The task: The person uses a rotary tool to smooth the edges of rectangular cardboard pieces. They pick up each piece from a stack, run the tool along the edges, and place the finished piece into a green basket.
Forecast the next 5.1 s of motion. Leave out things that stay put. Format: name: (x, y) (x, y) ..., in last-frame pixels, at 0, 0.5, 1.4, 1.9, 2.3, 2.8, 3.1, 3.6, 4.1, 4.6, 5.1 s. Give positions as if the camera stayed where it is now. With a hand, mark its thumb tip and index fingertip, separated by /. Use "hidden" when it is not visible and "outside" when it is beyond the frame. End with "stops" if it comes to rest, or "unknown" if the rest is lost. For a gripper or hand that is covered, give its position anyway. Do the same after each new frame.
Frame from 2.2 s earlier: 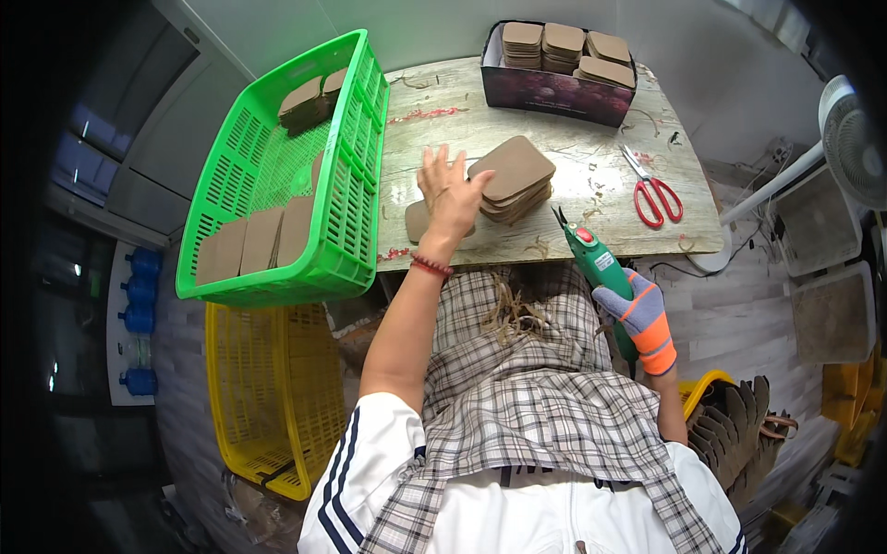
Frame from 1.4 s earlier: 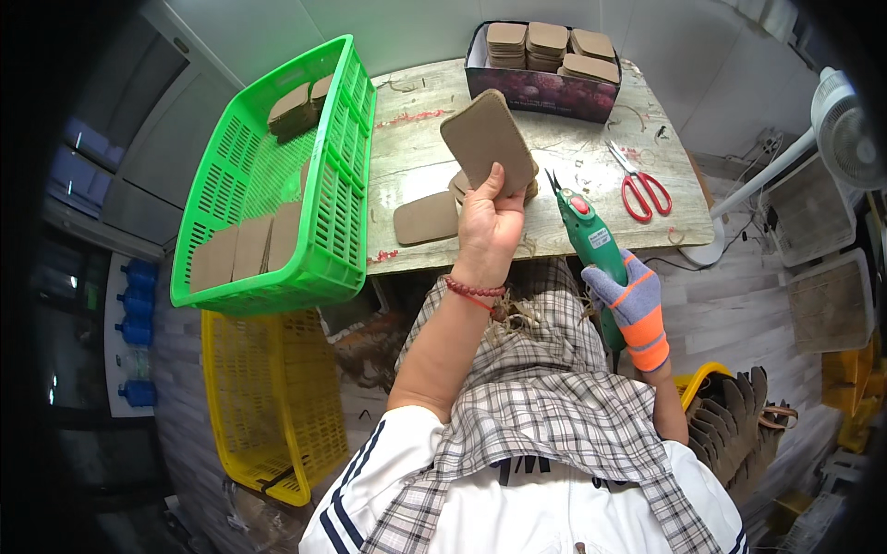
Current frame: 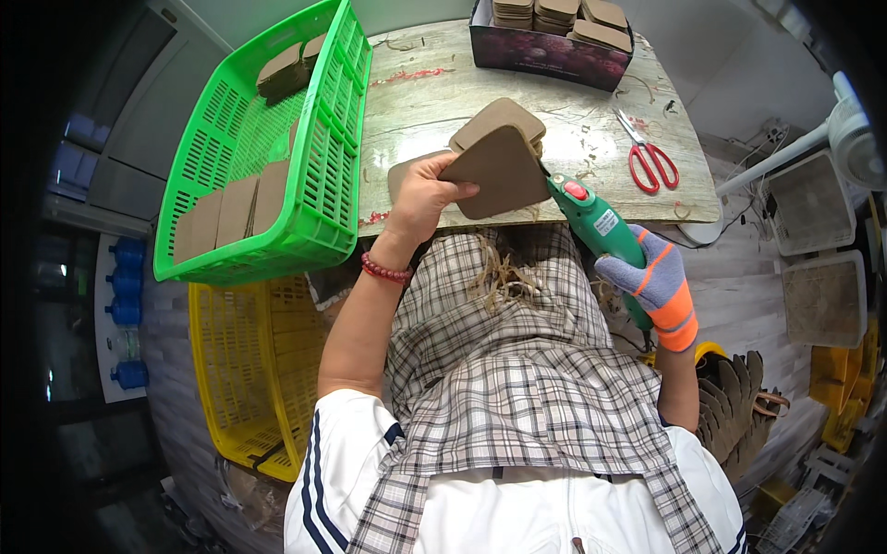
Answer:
green electric cutting tool: (600, 226) (585, 228) (555, 246) (581, 228) (588, 231) (598, 222) (595, 210) (601, 210) (617, 198) (593, 230) (581, 223)
brown rounded cardboard piece: (496, 172) (470, 201) (470, 246) (407, 169) stops
brown rounded cardboard piece: (500, 118) (500, 118) (500, 118) (500, 118) (500, 118) (500, 124) (475, 106) (501, 111) (532, 159) (486, 173) (488, 205)
left hand: (474, 188)/(482, 160) (457, 202)/(458, 175) (480, 231)/(488, 210) (395, 169)/(388, 156) (474, 141)/(449, 113) (504, 136)/(483, 118) (489, 122)/(471, 110) (511, 132)/(495, 113) (532, 178)/(522, 148) (467, 188)/(474, 157) (470, 215)/(482, 185)
right hand: (600, 262)/(605, 239) (588, 263)/(590, 249) (562, 281)/(565, 260) (585, 261)/(587, 248) (590, 261)/(593, 250) (602, 252)/(604, 247) (597, 246)/(600, 239) (597, 243)/(600, 240) (612, 233)/(613, 228) (596, 265)/(599, 248) (584, 260)/(589, 243)

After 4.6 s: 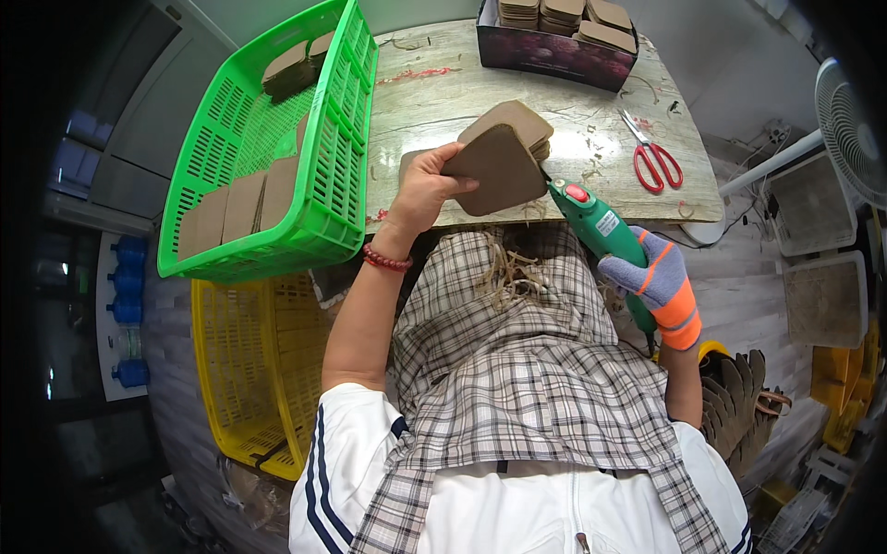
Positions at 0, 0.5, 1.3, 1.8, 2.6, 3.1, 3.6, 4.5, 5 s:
green electric cutting tool: (600, 227) (589, 221) (577, 231) (571, 243) (574, 230) (592, 225) (599, 220) (617, 196) (619, 212)
brown rounded cardboard piece: (496, 170) (497, 202) (477, 209) (458, 200) (448, 195) (415, 157) stops
brown rounded cardboard piece: (513, 118) (513, 118) (513, 118) (513, 118) (513, 118) (513, 118) (518, 118) (548, 121) (522, 149)
left hand: (476, 185)/(483, 155) (478, 212)/(490, 182) (459, 215)/(462, 189) (454, 195)/(452, 171) (440, 196)/(433, 154) (471, 147)/(452, 122) (493, 135)/(473, 125) (542, 152)/(532, 128) (502, 172)/(503, 144)
right hand: (604, 261)/(606, 245) (591, 257)/(596, 241) (585, 265)/(587, 256) (582, 279)/(582, 262) (579, 263)/(579, 248) (595, 256)/(599, 243) (601, 248)/(604, 242) (611, 230)/(615, 223) (623, 247)/(624, 234)

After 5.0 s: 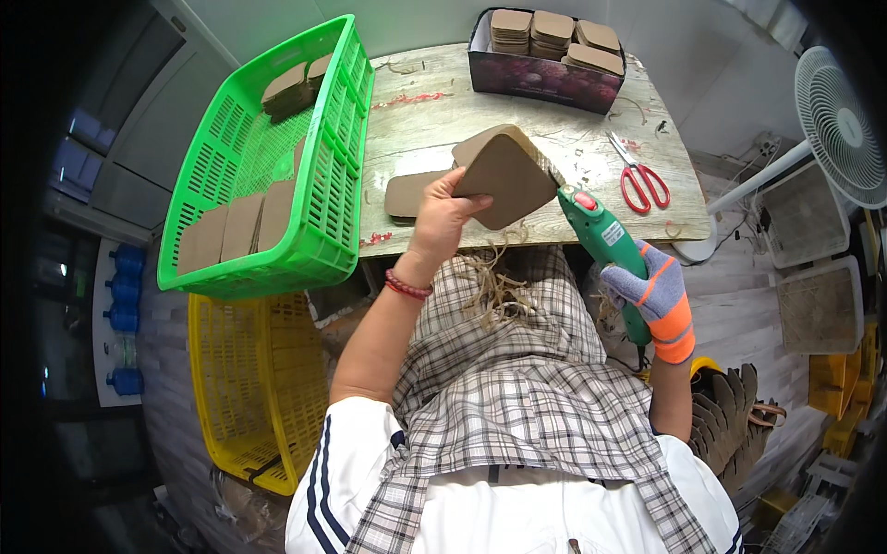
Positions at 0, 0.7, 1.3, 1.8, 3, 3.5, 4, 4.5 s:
green electric cutting tool: (603, 235) (578, 244) (557, 264) (570, 255) (594, 232) (608, 222) (607, 236) (587, 238)
brown rounded cardboard piece: (504, 179) (478, 219) (476, 243) (463, 231) (417, 191) stops
brown rounded cardboard piece: (470, 147) (470, 147) (470, 147) (470, 147) (501, 124) (539, 163) (511, 177) (509, 224)
left hand: (490, 198)/(492, 171) (461, 216)/(461, 192) (475, 224)/(476, 204) (449, 219)/(449, 183) (500, 148)/(490, 135) (536, 183)/(532, 165) (492, 192)/(494, 169) (488, 231)/(496, 207)
right hand: (606, 270)/(608, 257) (586, 280)/(587, 268) (564, 297)/(566, 280) (573, 288)/(575, 271) (588, 263)/(593, 256) (599, 254)/(603, 246) (608, 272)/(612, 261) (589, 276)/(593, 260)

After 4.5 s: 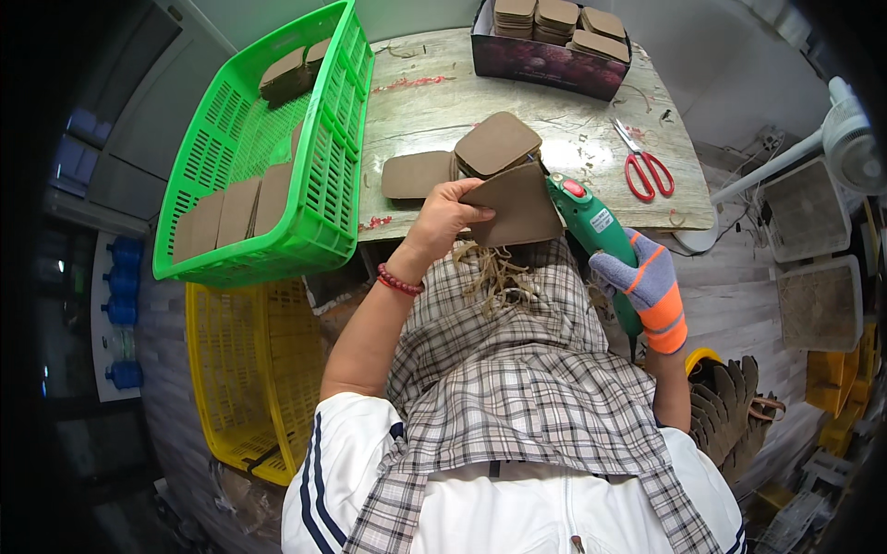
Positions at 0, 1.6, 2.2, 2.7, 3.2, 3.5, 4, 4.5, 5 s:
green electric cutting tool: (592, 223) (585, 233) (590, 232) (592, 221) (606, 208) (613, 213) (591, 235) (579, 238) (564, 251)
brown rounded cardboard piece: (514, 206) (418, 171) stops
brown rounded cardboard piece: (496, 143) (496, 143) (518, 128) (514, 95) (548, 147) (531, 159) (503, 197) (458, 199) (443, 205)
left hand: (490, 214)/(499, 191) (407, 167)/(395, 144) (494, 148)/(472, 135) (508, 140)/(492, 120) (538, 178)/(528, 153) (516, 192)/(512, 165) (486, 217)/(498, 187) (454, 202)/(447, 179) (457, 200)/(458, 183)
right hand: (594, 261)/(598, 246) (587, 263)/(589, 251) (589, 258)/(593, 250) (588, 251)/(593, 246) (599, 242)/(603, 233) (609, 250)/(611, 240) (590, 270)/(598, 247) (582, 271)/(585, 260) (572, 284)/(573, 270)

